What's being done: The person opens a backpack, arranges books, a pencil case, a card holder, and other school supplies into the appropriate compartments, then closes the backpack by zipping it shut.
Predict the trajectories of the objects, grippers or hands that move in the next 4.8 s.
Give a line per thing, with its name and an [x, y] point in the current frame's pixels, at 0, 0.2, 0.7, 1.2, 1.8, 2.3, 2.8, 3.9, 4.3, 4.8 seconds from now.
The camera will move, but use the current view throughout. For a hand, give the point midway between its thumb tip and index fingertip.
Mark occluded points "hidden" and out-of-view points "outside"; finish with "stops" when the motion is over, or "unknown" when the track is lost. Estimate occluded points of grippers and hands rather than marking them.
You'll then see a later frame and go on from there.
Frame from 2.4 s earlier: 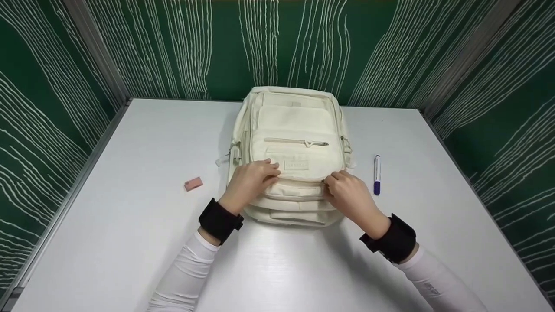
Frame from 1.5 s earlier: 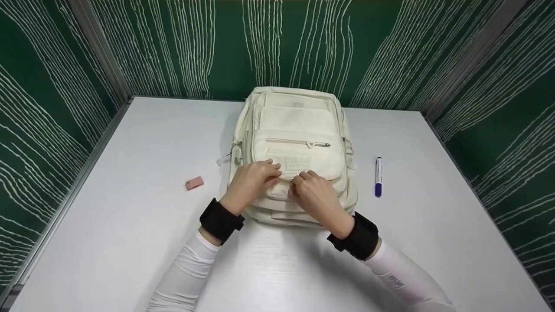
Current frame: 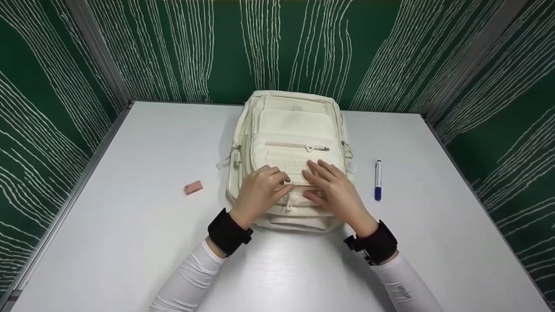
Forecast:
left hand: [301, 183] [303, 187] [301, 187] [289, 185] [261, 171] [257, 157] [259, 138] [256, 139] [218, 164] [207, 183]
right hand: [315, 182] [315, 182] [315, 182] [315, 183] [314, 183] [314, 182] [315, 183] [317, 181] [319, 181] [323, 170]

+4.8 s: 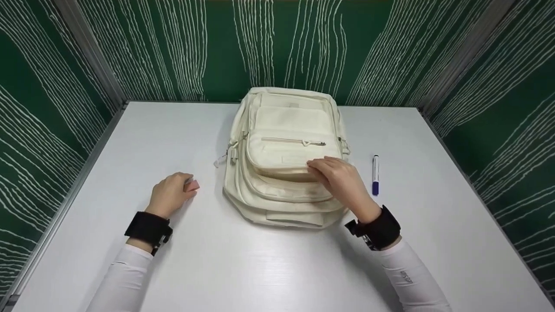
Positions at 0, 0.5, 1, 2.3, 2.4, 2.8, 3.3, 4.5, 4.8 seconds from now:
left hand: [204, 182] [207, 185] [210, 184] [288, 156] [291, 156] [292, 155] [276, 154] [286, 153] [285, 151]
right hand: [320, 166] [326, 142] [326, 139] [326, 140] [326, 140] [326, 141] [326, 144] [324, 154] [323, 156]

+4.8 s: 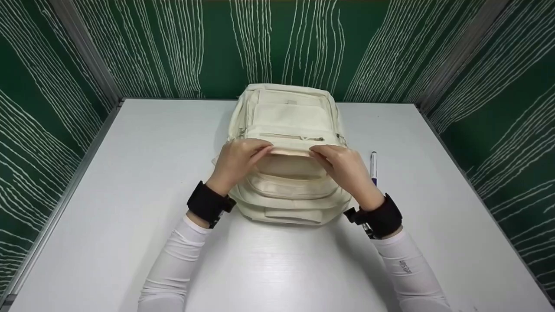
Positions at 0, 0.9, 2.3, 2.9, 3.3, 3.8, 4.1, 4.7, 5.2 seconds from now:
white marker with blue cap: [374, 169] [374, 169] [361, 168] [345, 167] [332, 162] hidden hidden hidden hidden
left hand: [283, 147] [283, 146] [283, 147] [283, 148] [284, 149] [283, 148] [283, 148] [282, 155] [282, 168]
right hand: [322, 152] [376, 174] [384, 185] [364, 175] [345, 166] [333, 155] [334, 152] [344, 154] [330, 165]

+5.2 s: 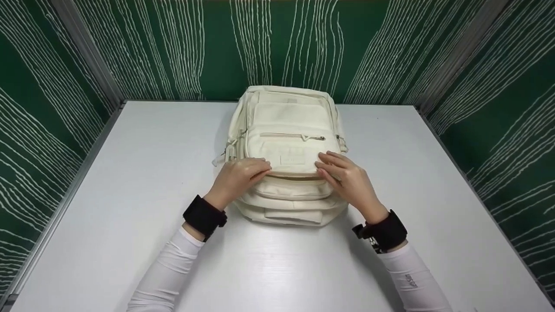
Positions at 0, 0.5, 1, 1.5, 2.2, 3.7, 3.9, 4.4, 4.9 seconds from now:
left hand: [281, 169] [268, 150] [256, 133] [256, 134] [253, 152] [287, 186] [296, 187] [306, 186] [294, 175]

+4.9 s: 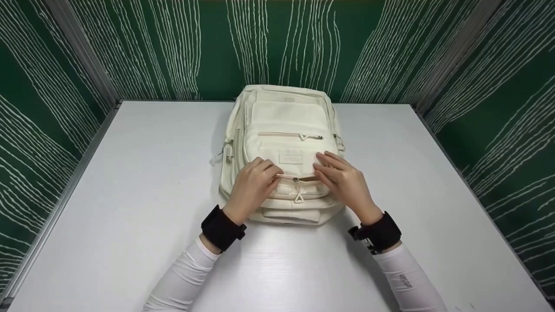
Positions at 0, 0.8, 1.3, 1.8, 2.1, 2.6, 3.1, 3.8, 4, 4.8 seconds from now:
right hand: [327, 167] [320, 172] [311, 180] [313, 181] [311, 182] [310, 182] [334, 180] [351, 151] [349, 143] unknown

